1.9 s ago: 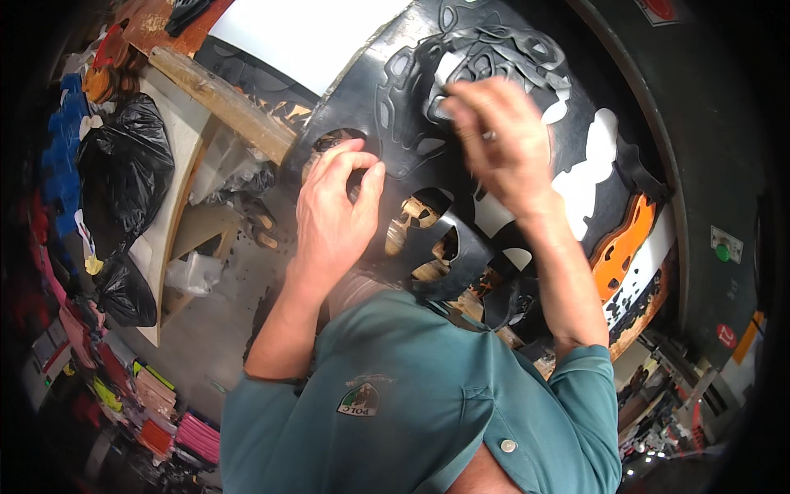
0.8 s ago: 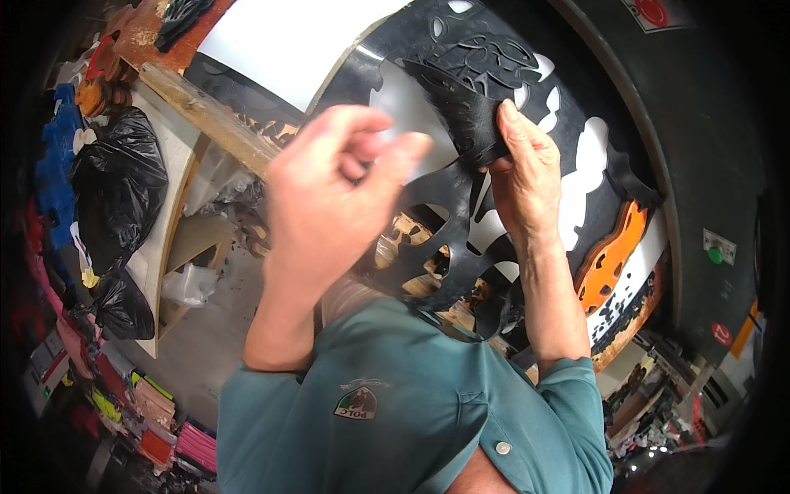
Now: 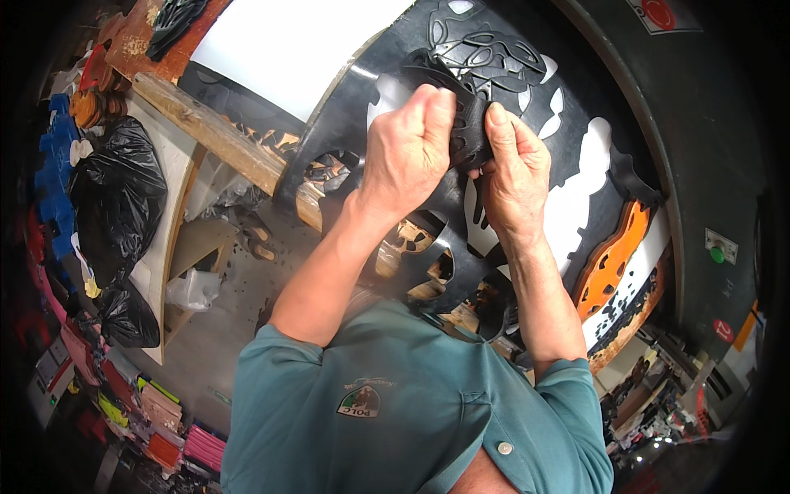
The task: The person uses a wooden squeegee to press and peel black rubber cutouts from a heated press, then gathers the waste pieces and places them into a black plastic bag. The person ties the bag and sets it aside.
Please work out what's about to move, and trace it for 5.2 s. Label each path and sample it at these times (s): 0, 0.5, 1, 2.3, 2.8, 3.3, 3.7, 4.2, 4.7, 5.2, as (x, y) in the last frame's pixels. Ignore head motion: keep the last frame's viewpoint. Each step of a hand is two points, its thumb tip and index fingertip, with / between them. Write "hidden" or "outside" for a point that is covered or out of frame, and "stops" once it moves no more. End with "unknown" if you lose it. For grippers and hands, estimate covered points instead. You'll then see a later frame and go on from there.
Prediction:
black rubber cutout pieces: (472, 89) (682, 153) (706, 197) outside hidden hidden hidden hidden hidden hidden
bundle of black rubber cutouts: (175, 25) (175, 25) (175, 25) outside outside outside outside outside outside outside
black rubber sheet with holes: (467, 210) (484, 149) (504, 169) (485, 120) stops
green air blow gun: hidden hidden hidden hidden hidden hidden hidden outside (272, 43) (332, 39)
left hand: (446, 93)/(437, 117) (355, 67)/(385, 92) (375, 92)/(380, 101) (178, 19)/(190, 27) (193, 23)/(192, 19) (192, 28)/(197, 20) (178, 27)/(184, 20) (104, 24)/outside (188, 42)/(205, 10) (176, 17)/(173, 7)
right hand: (499, 109)/(469, 120) (726, 208)/(721, 198) (735, 247)/(728, 231) (186, 27)/(184, 18) (174, 47)/(181, 23) unknown

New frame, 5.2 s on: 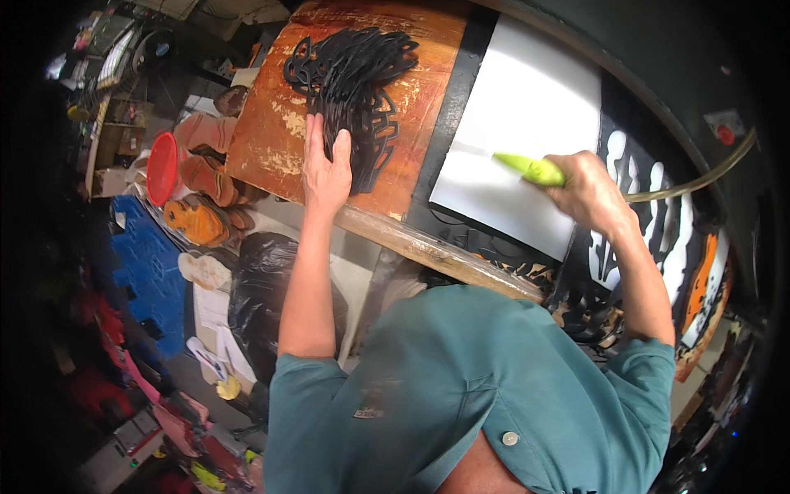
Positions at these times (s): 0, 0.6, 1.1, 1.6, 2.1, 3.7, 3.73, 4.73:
green air blow gun: (531, 169) (526, 157) (499, 161) (524, 133) (514, 160) (532, 163) (535, 161) (580, 163)
left hand: (344, 134)/(315, 116) (348, 138)/(316, 113) (305, 138)/(318, 131) (369, 154)/(332, 116) (380, 165)/(333, 112) (353, 161)/(332, 114) (351, 160)/(332, 113) (336, 150)/(346, 134)
right hand: (533, 180)/(545, 177) (526, 181)/(534, 176) (511, 164)/(518, 162) (519, 152)/(533, 154) (525, 160)/(538, 161) (529, 172)/(544, 175) (531, 169)/(545, 173) (562, 170)/(573, 175)

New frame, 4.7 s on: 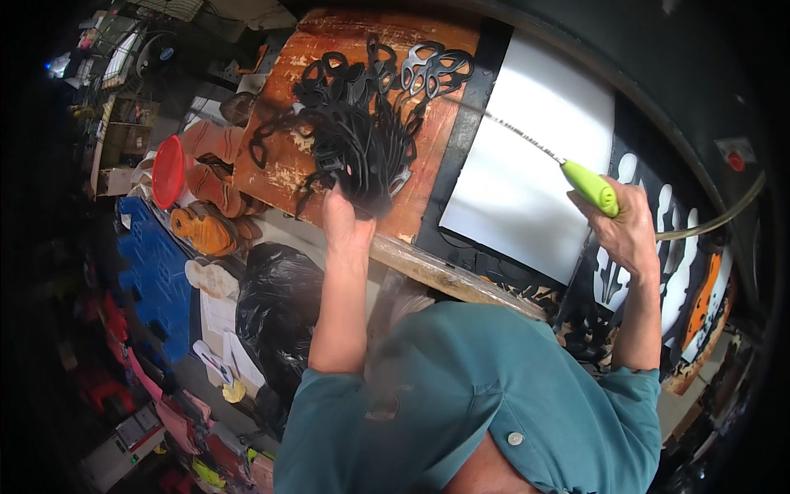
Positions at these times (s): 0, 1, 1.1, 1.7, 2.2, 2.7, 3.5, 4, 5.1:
bundle of black rubber cutouts: (360, 133) (350, 141) (346, 142) (345, 153) (326, 170) (321, 173) (302, 153) (292, 137) (263, 160)
green air blow gun: (590, 188) (535, 213) (549, 200) (550, 215) (536, 235) (549, 227) (549, 203) (561, 194) (556, 184)
left hand: (345, 167)/(355, 151) (319, 176)/(336, 151) (319, 176)/(335, 156) (323, 192)/(333, 174) (312, 208)/(309, 190) (321, 210)/(311, 194) (241, 182)/(256, 135) (230, 166)/(243, 112) (217, 177)/(231, 126)
right hand: (573, 197)/(583, 202) (543, 226)/(546, 219) (545, 224)/(546, 216) (551, 226)/(555, 220) (538, 245)/(543, 236) (545, 239)/(552, 234) (533, 211)/(549, 208) (539, 202)/(544, 198) (564, 197)/(567, 173)

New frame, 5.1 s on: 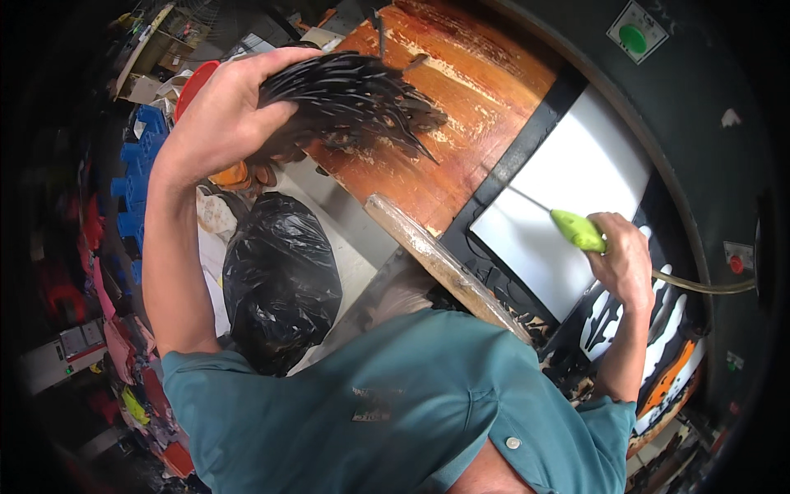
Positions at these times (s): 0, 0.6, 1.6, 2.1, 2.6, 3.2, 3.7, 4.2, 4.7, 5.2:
bundle of black rubber cutouts: (346, 101) (463, 153) (353, 193) (302, 248) (294, 298) (277, 335) (267, 343) (283, 308) (279, 311) (273, 329)
green air blow gun: (578, 230) hidden (533, 150) (533, 150) (533, 150) (533, 150) (533, 150) hidden hidden hidden
left hand: (291, 98)/(328, 56) (415, 152)/(481, 99) (325, 198)/(317, 146) (270, 266)/(281, 237) (272, 300)/(272, 284) (299, 351)/(292, 330) (259, 360)/(270, 307) (267, 318)/(272, 294) (268, 316)/(268, 296) (258, 332)/(255, 304)
right hand: (583, 243)/(592, 223) (459, 222)/(427, 118) (369, 254)/(370, 189) (326, 305)/(337, 239) (320, 337)/(314, 307) (326, 351)/(279, 329) (291, 366)/(256, 327) (284, 306)/(286, 288) (282, 318)/(269, 283) (358, 181)/(354, 149)

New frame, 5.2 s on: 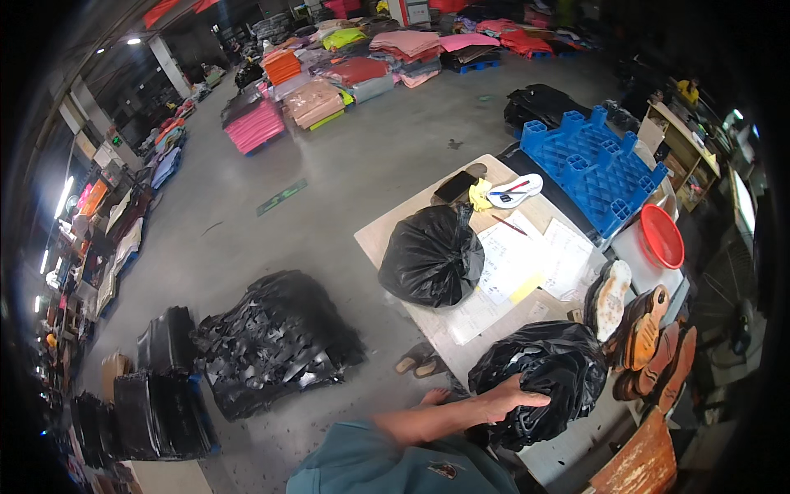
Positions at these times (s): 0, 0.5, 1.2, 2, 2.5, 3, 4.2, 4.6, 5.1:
bundle of black rubber cutouts: (537, 405) (533, 403) (522, 398) (477, 420) (486, 404) (486, 406) (546, 426) (542, 414) (544, 422)
green air blow gun: hidden hidden (626, 485) (600, 474) (578, 478) (577, 473) hidden hidden outside
left hand: (548, 401)/(558, 383) (541, 399)/(553, 381) (522, 402)/(534, 382) (477, 433)/(499, 415) (493, 412)/(500, 397) (488, 411)/(498, 393) (553, 428)/(569, 406) (552, 414)/(561, 394) (561, 416)/(566, 411)
right hand: (601, 471)/(616, 460) (583, 469)/(601, 449) (579, 471)/(595, 449) (583, 479)/(596, 455) (566, 491)/(578, 467) outside/(570, 470) (551, 460)/(576, 414) (532, 425)/(551, 407) (538, 431)/(551, 415)

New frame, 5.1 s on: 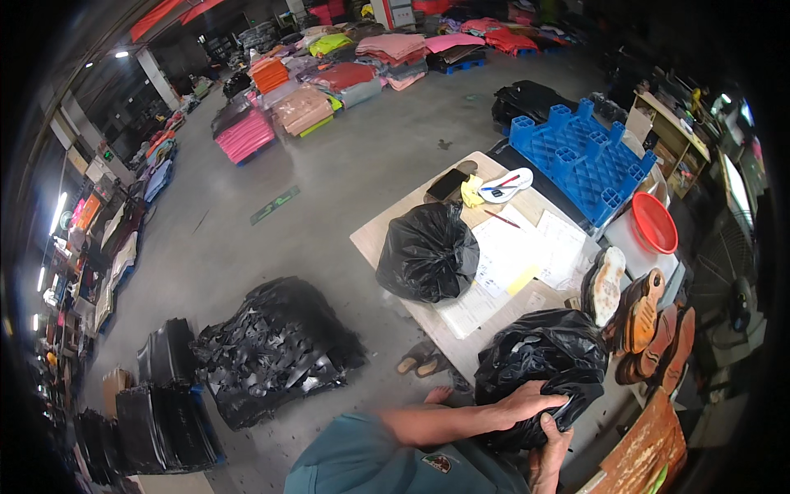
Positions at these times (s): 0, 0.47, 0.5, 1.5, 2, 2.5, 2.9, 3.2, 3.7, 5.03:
bundle of black rubber cutouts: (549, 408) (548, 408) (548, 408) (525, 425) (510, 411) (554, 381) (551, 368) (548, 374) (549, 375) hidden
large open black plastic bag: (541, 350) (541, 350) (541, 350) (552, 358) (566, 360) (563, 354) (568, 350) (575, 346) (572, 348) (648, 375)
left hand: (565, 400)/(570, 396) (564, 400)/(569, 389) (565, 401)/(570, 392) (487, 332)/(484, 325) (504, 330)/(502, 328) (489, 378)/(486, 367) (484, 368)/(495, 358) (489, 352)/(491, 347) (499, 353)/(510, 348) (580, 330)/(594, 311)
right hand: (544, 417)/(556, 401) (542, 418)/(558, 399) (543, 418)/(559, 399) (534, 424)/(533, 409) (524, 394)/(514, 383) (582, 371)/(579, 365) (581, 357)/(577, 353) (578, 364)/(581, 363) (575, 364)/(575, 370) (711, 320)/(715, 297)

